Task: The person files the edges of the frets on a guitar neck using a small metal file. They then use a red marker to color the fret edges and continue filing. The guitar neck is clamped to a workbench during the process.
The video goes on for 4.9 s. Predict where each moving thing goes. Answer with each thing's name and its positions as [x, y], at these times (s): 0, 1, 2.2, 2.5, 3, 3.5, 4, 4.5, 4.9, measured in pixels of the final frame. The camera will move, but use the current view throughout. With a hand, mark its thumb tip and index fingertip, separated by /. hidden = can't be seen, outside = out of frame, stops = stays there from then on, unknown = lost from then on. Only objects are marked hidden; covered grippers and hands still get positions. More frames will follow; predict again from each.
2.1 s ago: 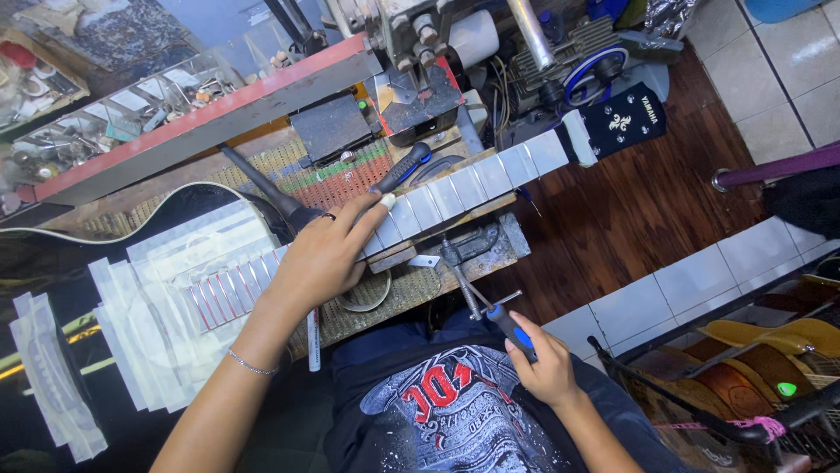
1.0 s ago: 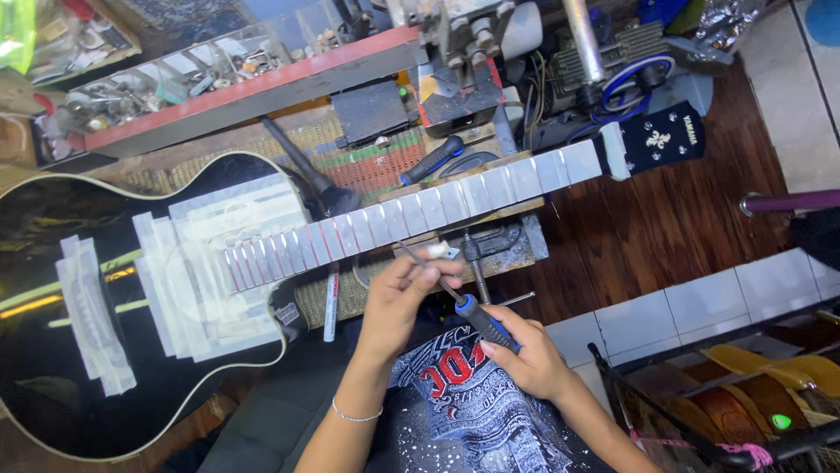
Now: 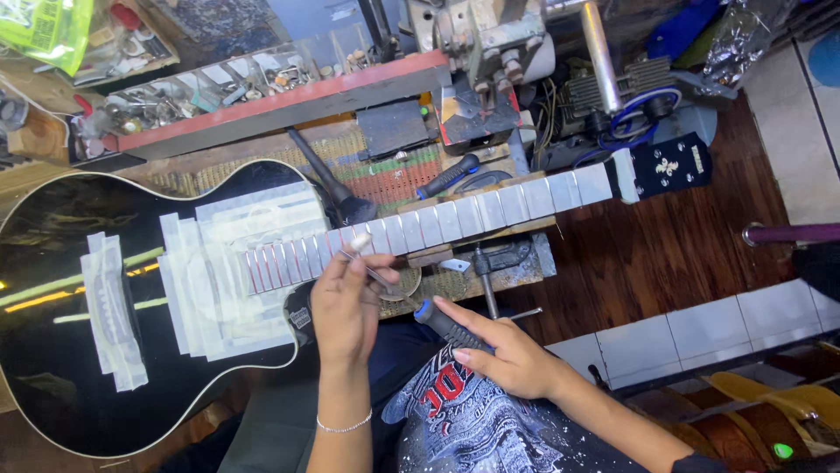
small metal file with blue and black handle: [420, 307] [514, 285] [499, 297] [498, 261] [495, 266] [496, 259] [493, 260] [496, 259] [507, 288]
left hand: [360, 261]/[365, 240] [462, 242]/[459, 206] [451, 246]/[470, 232] stops
right hand: [459, 352]/[439, 298] [533, 332]/[531, 288] [510, 352]/[510, 310] [518, 307]/[515, 266] [503, 317]/[506, 271] [515, 305]/[513, 263] [503, 313]/[506, 271] [512, 306]/[509, 265] [529, 336]/[521, 293]

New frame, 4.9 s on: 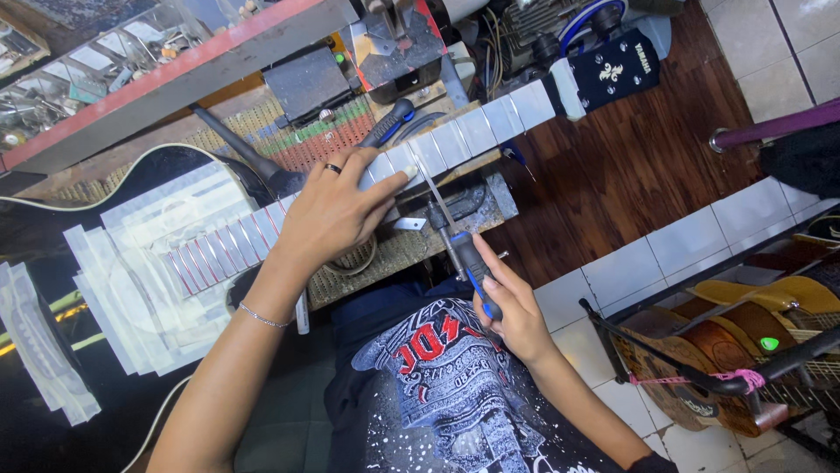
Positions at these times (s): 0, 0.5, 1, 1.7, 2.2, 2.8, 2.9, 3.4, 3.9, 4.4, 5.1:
small metal file with blue and black handle: [457, 235] [457, 242] [401, 281] [301, 367] [347, 331] [397, 299] [377, 298] [386, 294] [391, 284] [385, 276] [411, 270]
white Snowman marker with red tip: [302, 313] [302, 313] [302, 313] [306, 293] [401, 287] [580, 264] [607, 203] [472, 116] [469, 123] [485, 103] [521, 225]
red marker cap: hidden hidden [295, 271] [294, 264] [346, 311] [425, 303] [401, 302] [407, 281] [411, 273] [403, 273] [444, 257]
left hand: [390, 200]/[403, 177] [391, 199]/[406, 170] [393, 255]/[380, 215] [287, 343]/[285, 331] [351, 303]/[358, 288] [416, 279]/[420, 317] [391, 283]/[394, 320] [400, 270]/[405, 294] [404, 264]/[415, 285] [398, 262]/[396, 295] [445, 263]/[441, 244]
right hand: [487, 280]/[472, 237] [479, 293]/[471, 246] [430, 336]/[412, 283] [321, 315]/[303, 315] [415, 295]/[410, 279] [528, 267]/[512, 276] [563, 208]/[540, 170] [436, 136]/[437, 126] [434, 144]/[434, 133] [446, 118]/[450, 110] [486, 237]/[484, 233]

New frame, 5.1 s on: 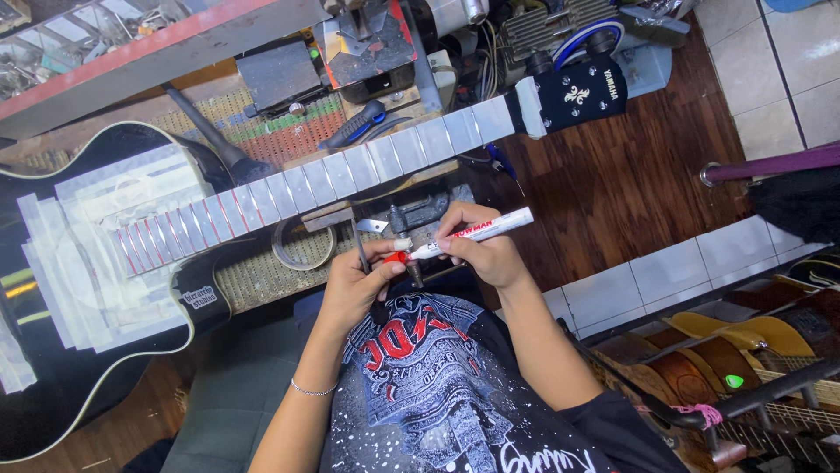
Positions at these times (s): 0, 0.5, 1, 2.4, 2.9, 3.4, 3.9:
small metal file with blue and black handle: [366, 269] [394, 257] [410, 242] [426, 232] [438, 235] [419, 229] [411, 226]
white Snowman marker with red tip: [470, 234] [492, 233] [499, 216] [497, 219] [500, 211] [560, 77] [558, 78]
red marker cap: [396, 259] [423, 253] [435, 238] [442, 235] [439, 231] [436, 227] [427, 224]
left hand: [401, 266]/[400, 246] [433, 264]/[431, 243] [450, 246]/[448, 228] [441, 221]/[439, 256] [454, 229]/[440, 259] [432, 217]/[429, 253] [423, 214]/[425, 253]
right hand: [435, 242]/[436, 239] [458, 236]/[457, 236] [465, 221]/[463, 224] [466, 228]/[460, 220] [474, 222]/[471, 218] [519, 83]/[519, 87] [516, 82]/[514, 90]

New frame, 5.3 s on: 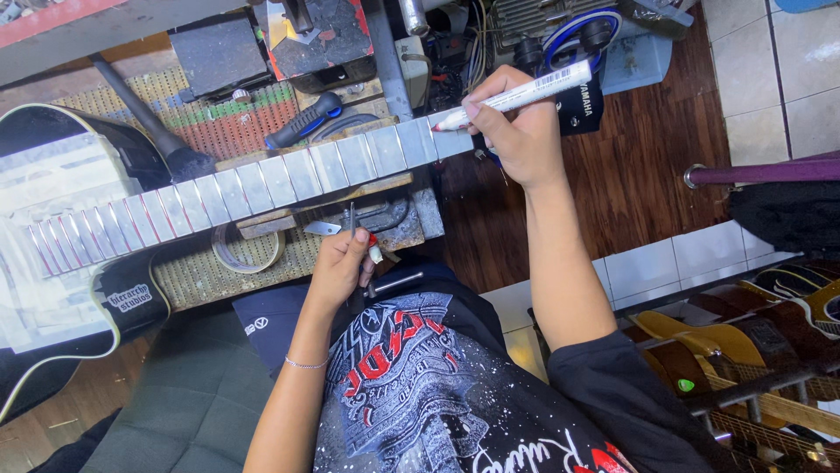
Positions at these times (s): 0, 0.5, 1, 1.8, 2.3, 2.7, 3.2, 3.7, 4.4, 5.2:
small metal file with blue and black handle: [354, 242] [355, 243] [357, 241] [350, 241] [346, 269] [329, 275] [317, 271] [293, 288] [233, 349] [216, 347]
white Snowman marker with red tip: [513, 99] [519, 104] [478, 111] [505, 116] [425, 218] [410, 230] [399, 233] [375, 255] [310, 310] [265, 272]
red marker cap: [373, 240] [373, 239] [377, 241] [368, 229] [370, 256] [356, 259] [343, 260] [319, 275] [263, 312] [237, 229]
left hand: [364, 230]/[370, 269] [365, 230]/[370, 268] [368, 231]/[370, 267] [363, 229]/[373, 239] [377, 263]/[379, 254] [360, 264]/[363, 259] [347, 267]/[348, 258] [329, 281]/[324, 263] [251, 323]/[265, 314] [190, 310]/[212, 293]
right hand: [466, 102]/[468, 109] [475, 110]/[475, 115] [432, 116]/[435, 110] [459, 118]/[460, 121] [383, 236]/[388, 234] [359, 252]/[364, 250] [346, 249]/[350, 245] [334, 257]/[335, 258] [353, 298]/[335, 293] [270, 295]/[251, 280]

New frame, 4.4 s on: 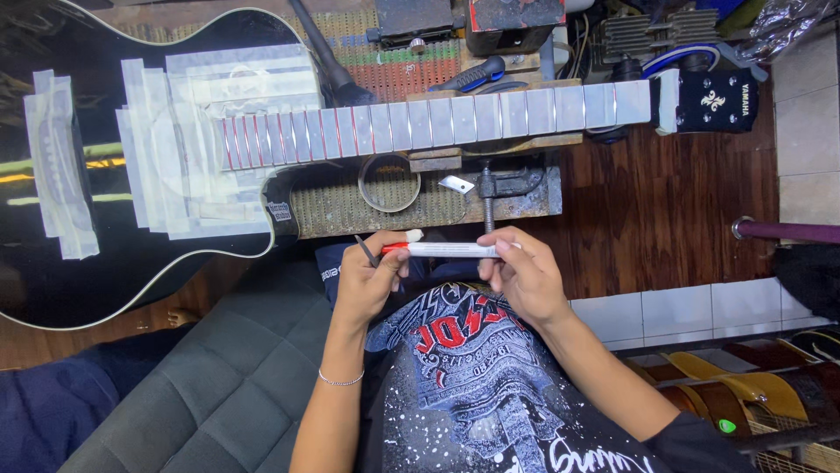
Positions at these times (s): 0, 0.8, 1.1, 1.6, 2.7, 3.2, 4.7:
small metal file with blue and black handle: [383, 271] [355, 271] [348, 270] [358, 268] [522, 214] [505, 221] [512, 202]
white Snowman marker with red tip: [455, 250] [421, 206] [398, 184] [384, 180] hidden hidden hidden
red marker cap: [395, 250] [388, 167] [377, 100] [394, 98] stops
left hand: [408, 248]/[415, 245] [342, 230]/[360, 219] [337, 229]/[355, 220] [329, 222]/[361, 217] [466, 158]/[484, 122] [464, 149]/[490, 140] [468, 147]/[486, 133]
right hand: [500, 244]/[478, 239] [425, 227]/[411, 209] [395, 218]/[387, 172] [401, 262]/[390, 231] [527, 262]/[536, 213] [507, 275]/[517, 229] [523, 247]/[527, 203]

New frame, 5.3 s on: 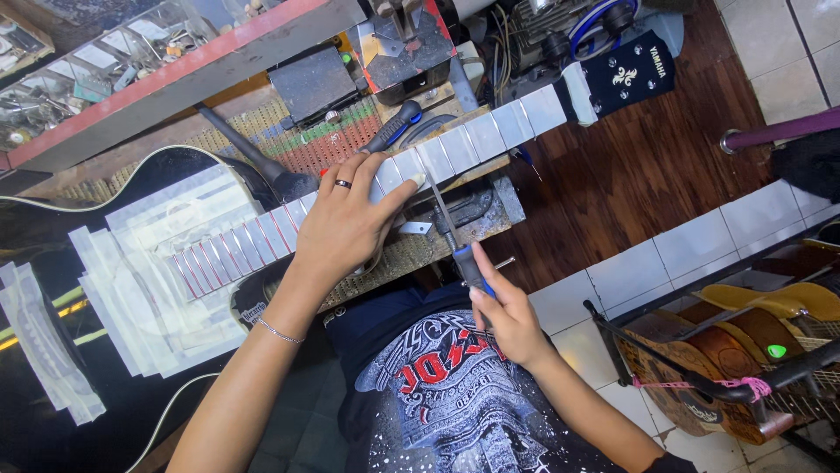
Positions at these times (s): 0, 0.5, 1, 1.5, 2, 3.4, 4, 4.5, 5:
small metal file with blue and black handle: [459, 251] [452, 232] [455, 234] [462, 252] [451, 227] [457, 256] [452, 252] [448, 233] [445, 225]
right hand: [475, 292]/[471, 247] [460, 281]/[457, 229] [469, 282]/[464, 232] [478, 302]/[469, 251] [463, 277]/[457, 223] [466, 310]/[460, 261] [462, 305]/[458, 253] [456, 289]/[453, 234] [455, 276]/[449, 222]

